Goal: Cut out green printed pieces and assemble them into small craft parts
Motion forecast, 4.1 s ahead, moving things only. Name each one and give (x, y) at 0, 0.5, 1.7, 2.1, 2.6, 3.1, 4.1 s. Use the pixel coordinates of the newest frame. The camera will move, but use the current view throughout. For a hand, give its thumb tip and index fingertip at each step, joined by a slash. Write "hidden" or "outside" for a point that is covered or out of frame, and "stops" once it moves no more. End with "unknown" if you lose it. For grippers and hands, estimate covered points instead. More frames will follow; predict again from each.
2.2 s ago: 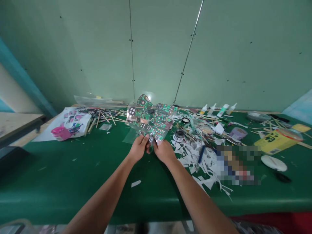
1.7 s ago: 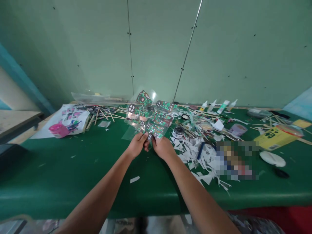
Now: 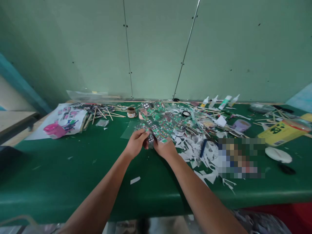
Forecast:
large clear sheet with green prints: (157, 122) (156, 118) (175, 130) (171, 132) (175, 135) (177, 141) (147, 142)
small printed plastic piece: hidden hidden hidden hidden (148, 149) (143, 133) hidden
left hand: (151, 131)/(146, 138) (150, 129)/(146, 138) (157, 136)/(154, 137) (153, 131)/(149, 139) (157, 137)/(151, 147) (139, 124)/(135, 132) (122, 126)/(122, 130)

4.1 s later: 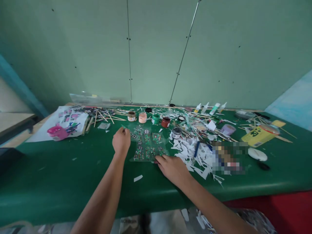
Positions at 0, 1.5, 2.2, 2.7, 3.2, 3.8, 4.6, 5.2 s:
large clear sheet with green prints: (149, 144) (155, 142) stops
small printed plastic piece: hidden hidden (142, 134) (143, 134) (148, 137) stops
small jar of black paint: (176, 133) (168, 121) (161, 129) stops
left hand: (125, 129)/(126, 133) (138, 136)/(139, 139) (144, 131)/(141, 133) (148, 137)/(148, 130) (151, 133)/(149, 138) stops
right hand: (160, 165)/(156, 161) (162, 125)/(170, 122) (150, 135)/(151, 139) (152, 134)/(156, 141) (153, 133)/(152, 135) (151, 136)/(150, 136) stops

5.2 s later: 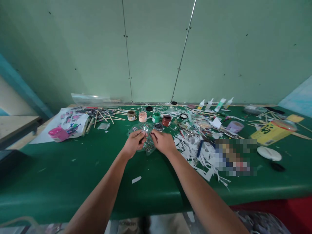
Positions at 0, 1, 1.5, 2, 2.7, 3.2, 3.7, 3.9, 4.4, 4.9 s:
small dark snips: (154, 136) (157, 133) (157, 133) (151, 135) (157, 133) (150, 136) (150, 135) (151, 134) (151, 135) (163, 129)
left hand: (149, 132)/(147, 137) (153, 138)/(149, 142) (150, 131)/(147, 142) (149, 130)/(145, 140) (153, 136)/(146, 145) (148, 129)/(144, 140) (148, 130)/(145, 140) (149, 131)/(146, 140) (149, 131)/(146, 140) (152, 133)/(149, 142)
right hand: (151, 135)/(150, 135) (151, 131)/(152, 135) (151, 131)/(155, 138) (150, 134)/(150, 135) (152, 130)/(155, 137) (149, 135)/(149, 135) (152, 134)/(150, 133) (153, 134)/(150, 132) (151, 135)/(150, 134) (158, 127)/(158, 133)

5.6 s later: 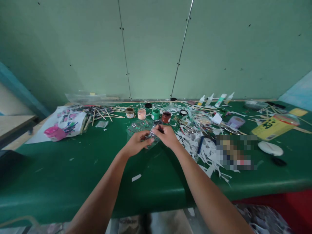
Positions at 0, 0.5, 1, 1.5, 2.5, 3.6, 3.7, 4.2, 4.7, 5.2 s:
small printed plastic piece: (152, 134) (149, 133) (150, 134) (150, 135) (149, 137) (149, 134) (149, 134) (143, 134) (149, 132) (148, 134)
left hand: (154, 139)/(154, 135) (153, 135)/(150, 138) (152, 134)/(148, 140) (152, 134)/(146, 141) (151, 135)/(146, 142) (152, 134)/(148, 139) (151, 134)/(148, 140) (144, 127)/(143, 132) (151, 131)/(146, 138) (150, 131)/(146, 137)
right hand: (152, 129)/(156, 134) (152, 127)/(155, 131) (151, 130)/(152, 136) (151, 132)/(152, 138) (151, 135)/(156, 140) (150, 131)/(153, 137) (150, 132)/(153, 138) (151, 132)/(155, 139) (150, 130)/(152, 136) (150, 132)/(154, 138)

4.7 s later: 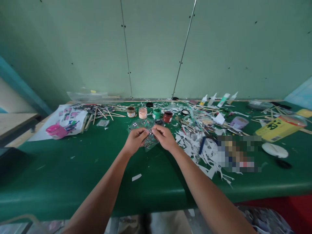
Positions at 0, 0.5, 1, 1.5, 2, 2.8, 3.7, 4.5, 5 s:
small printed plastic piece: (150, 131) (149, 134) (143, 129) (147, 129) (144, 130) stops
left hand: (152, 131)/(147, 137) (151, 131)/(146, 136) (145, 127)/(144, 131) (150, 129)/(146, 133) (144, 126)/(142, 136) (147, 126)/(142, 135) (149, 129)/(144, 138) (146, 126)/(143, 136) (146, 125)/(143, 134)
right hand: (151, 129)/(153, 135) (151, 131)/(155, 137) (152, 129)/(155, 135) (149, 129)/(153, 134) (148, 132)/(145, 134) (148, 131)/(147, 135) (151, 129)/(148, 131) (149, 132)/(148, 136) (147, 133)/(147, 138)

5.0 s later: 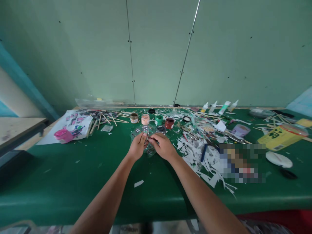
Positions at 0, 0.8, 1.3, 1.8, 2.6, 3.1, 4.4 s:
right hand: (150, 139)/(150, 143) (151, 137)/(151, 141) (153, 135)/(151, 139) (155, 132)/(156, 136) (153, 136)/(155, 142) (153, 136)/(154, 142) (150, 139)/(155, 145)

